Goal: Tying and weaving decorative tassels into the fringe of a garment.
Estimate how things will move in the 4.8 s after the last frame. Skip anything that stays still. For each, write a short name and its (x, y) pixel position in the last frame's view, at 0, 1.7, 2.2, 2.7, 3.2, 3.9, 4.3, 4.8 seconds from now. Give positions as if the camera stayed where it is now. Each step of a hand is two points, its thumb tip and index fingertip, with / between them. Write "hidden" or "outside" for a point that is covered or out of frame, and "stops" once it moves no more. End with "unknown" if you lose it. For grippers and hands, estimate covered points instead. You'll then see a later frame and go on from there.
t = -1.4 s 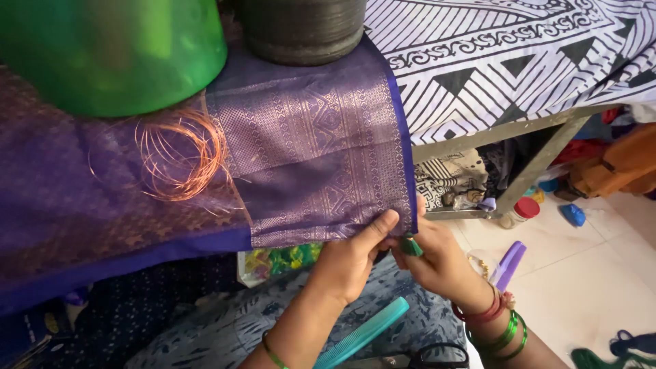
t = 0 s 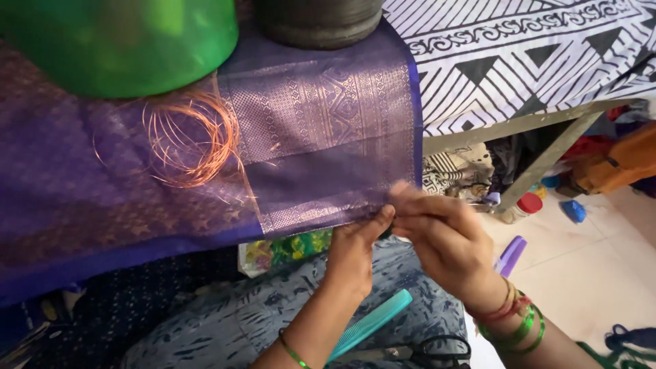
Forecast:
teal comb: (369, 325) (369, 325) (369, 325) (369, 325) (369, 325) (369, 325) (358, 361) (441, 246)
dark green thread bundle: (387, 230) (396, 228) (444, 177) (402, 264) (388, 233) (378, 241) (380, 250) (369, 253)
left hand: (387, 211)/(391, 204) (392, 205)/(406, 205) (383, 199)/(390, 200) (392, 227)/(398, 220) (383, 231)/(387, 227) (387, 212)/(387, 204) (392, 213)/(390, 216) (387, 207)/(386, 215)
right hand: (404, 227)/(401, 221) (458, 160)/(464, 165) unknown

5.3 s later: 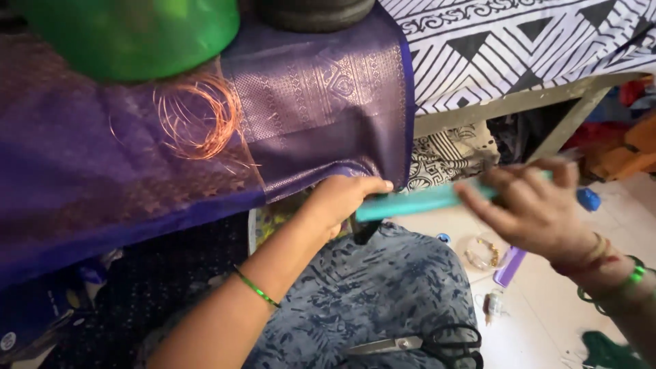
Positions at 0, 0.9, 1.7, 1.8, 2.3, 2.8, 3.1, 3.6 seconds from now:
teal comb: (446, 197) (449, 196) (369, 334) (363, 316) stops
dark green thread bundle: (366, 230) (376, 241) (390, 201) (388, 198) (391, 211) (388, 207) (388, 220) (404, 240)
left hand: (388, 186)/(387, 194) (388, 187)/(390, 198) (391, 197)/(395, 201) (389, 204)/(393, 204) (384, 197)/(384, 190) (398, 199)/(393, 198) (388, 192)/(389, 198) (400, 187)/(400, 192)
right hand: (477, 203)/(452, 194) (467, 204)/(448, 197) (411, 324)/(396, 292) (413, 272)/(414, 233) (389, 192)/(380, 184) (398, 190)/(388, 181) (396, 209)/(387, 216) (410, 223)/(392, 231)

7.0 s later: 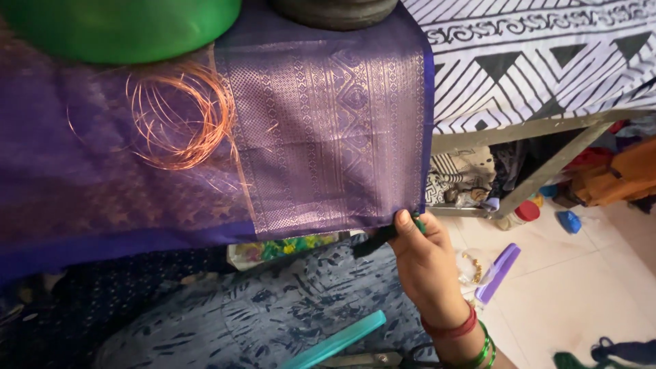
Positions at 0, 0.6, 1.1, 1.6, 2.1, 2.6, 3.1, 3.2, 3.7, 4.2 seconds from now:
dark green thread bundle: (378, 240) (380, 272) (385, 259) (390, 246) (395, 233) (408, 235) (405, 234) (404, 233) (414, 246) hidden
single copper thread strand: hidden hidden hidden (287, 192) (418, 251) (421, 255) (382, 262) (382, 261) (412, 238) hidden
right hand: (405, 214)/(395, 212) (403, 234)/(390, 248) (325, 229)/(331, 206) (328, 239)/(326, 228) (491, 289)/(480, 285) (459, 275)/(458, 265) (399, 288)/(403, 255) (394, 285)/(406, 255) (452, 255)/(427, 223) (394, 239)/(382, 230)

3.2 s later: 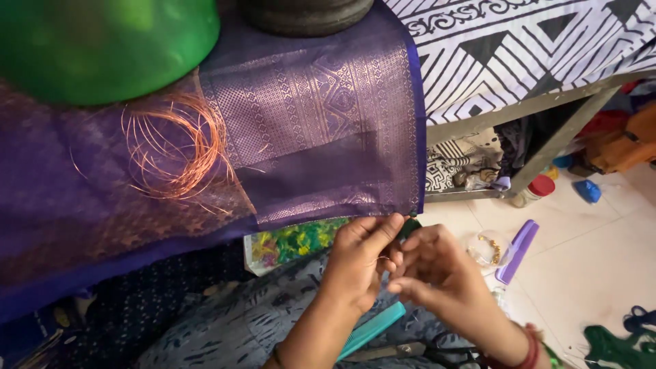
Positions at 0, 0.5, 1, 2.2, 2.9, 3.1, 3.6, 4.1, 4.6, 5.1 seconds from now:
dark green thread bundle: (407, 230) (418, 242) hidden (387, 232) (369, 235) (378, 232) (398, 225) (397, 219) (397, 213) (382, 226)
single copper thread strand: (387, 259) (413, 236) hidden (395, 228) (400, 227) (401, 227) (404, 226) (401, 221) (398, 217) (391, 225)
left hand: (396, 219)/(402, 228) (404, 236)/(404, 240) (379, 224)/(381, 228) (378, 235)/(376, 230) (382, 223)/(380, 221) (387, 229)/(389, 224) (395, 233)/(394, 223) (377, 222)/(371, 221) (393, 221)/(390, 214) (379, 210)/(385, 215)
right hand: (402, 282)/(410, 251) (452, 249)/(424, 221) (393, 239)/(380, 232) (431, 238)/(414, 229) (395, 223)/(384, 212) (406, 229)/(410, 218) (440, 235)/(423, 227) (386, 215)/(377, 210) (414, 213)/(413, 208) (403, 211)/(398, 211)

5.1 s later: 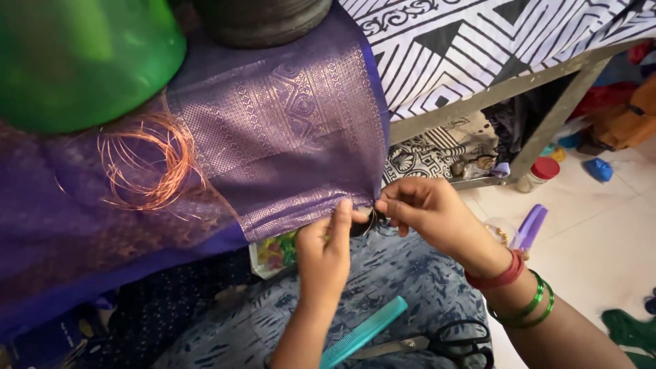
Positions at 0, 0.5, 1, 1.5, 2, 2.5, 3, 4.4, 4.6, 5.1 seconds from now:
dark green thread bundle: (363, 223) (362, 222) (367, 211) (373, 208) (365, 218) (357, 228) (354, 215) (353, 235) stops
single copper thread strand: (370, 221) (367, 211) (379, 218) (382, 209) (376, 215) (369, 220) (371, 213) (375, 209) (376, 219) (359, 206)
left hand: (355, 208)/(363, 213) (359, 215)/(354, 215) (377, 224)/(371, 225) (374, 219)/(377, 210) (368, 224)/(365, 225) (365, 225)/(364, 224) (375, 229)/(370, 223) (365, 212)/(357, 214) (371, 212)/(365, 211) (360, 213)/(355, 212)
right hand: (381, 207)/(378, 208) (377, 212)/(377, 210) (381, 211)/(386, 208) (395, 221)/(389, 213) (386, 226)/(367, 209) (379, 220)/(373, 209) (383, 202)/(379, 198) (400, 218)/(386, 210) (385, 229)/(382, 218) (380, 210)/(363, 174)

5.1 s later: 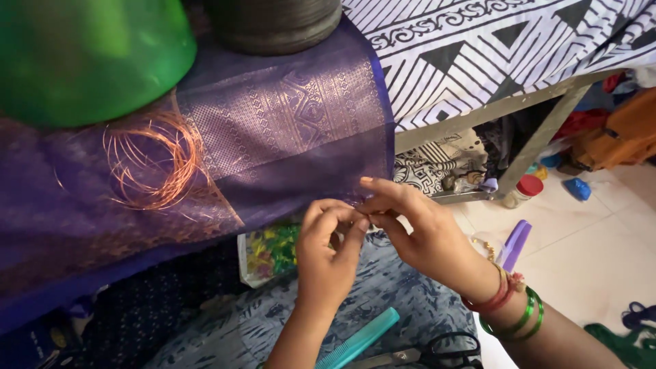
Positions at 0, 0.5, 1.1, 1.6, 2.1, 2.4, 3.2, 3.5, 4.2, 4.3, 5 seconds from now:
black-handled scissors: (419, 356) (419, 356) (419, 356) (419, 356) (419, 356) (424, 359) (430, 362) (460, 359) (456, 272) (453, 270) (465, 272)
dark green thread bundle: (368, 242) (368, 242) (368, 242) (368, 242) (368, 242) (368, 242) (351, 220) (341, 236) (345, 231) (346, 233) (355, 232)
single copper thread strand: (364, 214) (369, 220) (374, 228) (375, 223) (368, 219) (370, 223) (363, 209) (360, 211) (351, 215) (352, 217) hidden
left hand: (364, 221)/(359, 220) (350, 223)/(346, 221) (368, 230)/(365, 228) (366, 231)/(362, 228) (353, 216)/(354, 219) (359, 229)/(353, 231) (364, 220)/(359, 219) (363, 221)/(357, 217) (348, 222)/(343, 227) (348, 223)/(342, 228) (359, 199)/(350, 193)
right hand: (386, 219)/(371, 182) (369, 234)/(354, 213) (388, 231)/(383, 219) (408, 216)/(405, 203) (402, 225)/(400, 222) (394, 236)/(394, 233) outside/(437, 356) outside/(468, 368) (497, 312)/(491, 292) (490, 308)/(500, 298) (482, 318)/(496, 299)

